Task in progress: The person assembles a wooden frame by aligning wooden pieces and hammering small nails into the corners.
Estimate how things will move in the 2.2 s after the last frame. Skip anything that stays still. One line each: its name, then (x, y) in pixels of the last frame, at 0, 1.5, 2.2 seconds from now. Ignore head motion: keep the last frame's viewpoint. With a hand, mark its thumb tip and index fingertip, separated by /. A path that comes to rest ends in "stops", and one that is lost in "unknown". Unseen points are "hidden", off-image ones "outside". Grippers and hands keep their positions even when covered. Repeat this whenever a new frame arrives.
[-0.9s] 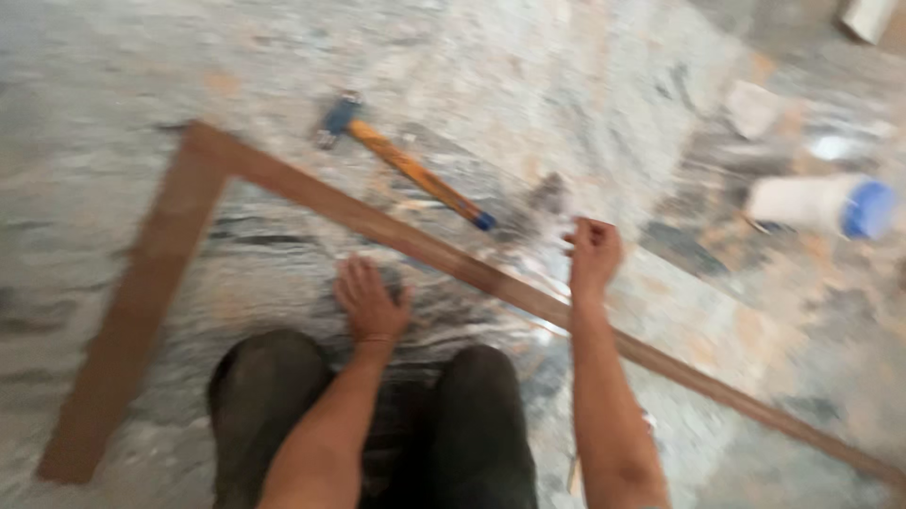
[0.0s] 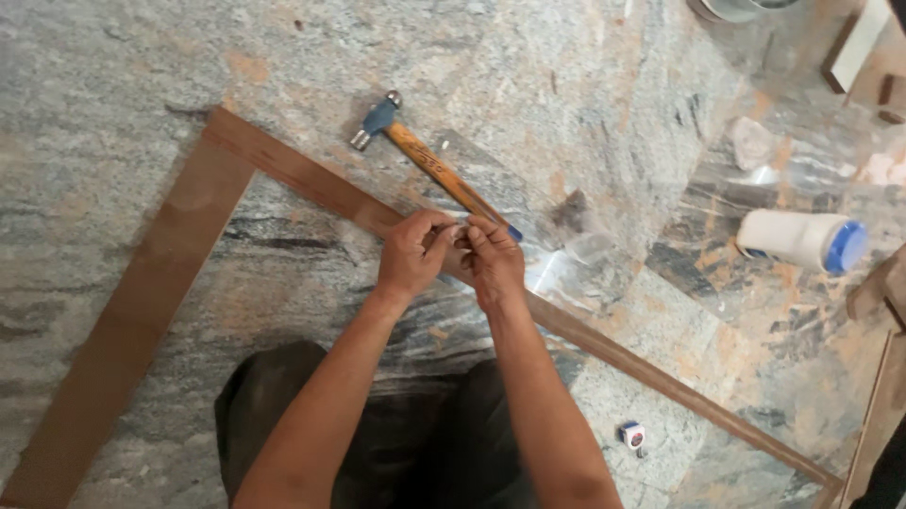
ball-peen hammer with wooden handle: (426, 158) (490, 130) (478, 173)
small nail: (463, 228) hidden (297, 72)
left hand: (453, 225)/(447, 218) (301, 86)/(296, 87) (296, 79)/(297, 87)
right hand: (475, 228)/(474, 220) (489, 156)/(508, 144) (462, 228)/(480, 192)

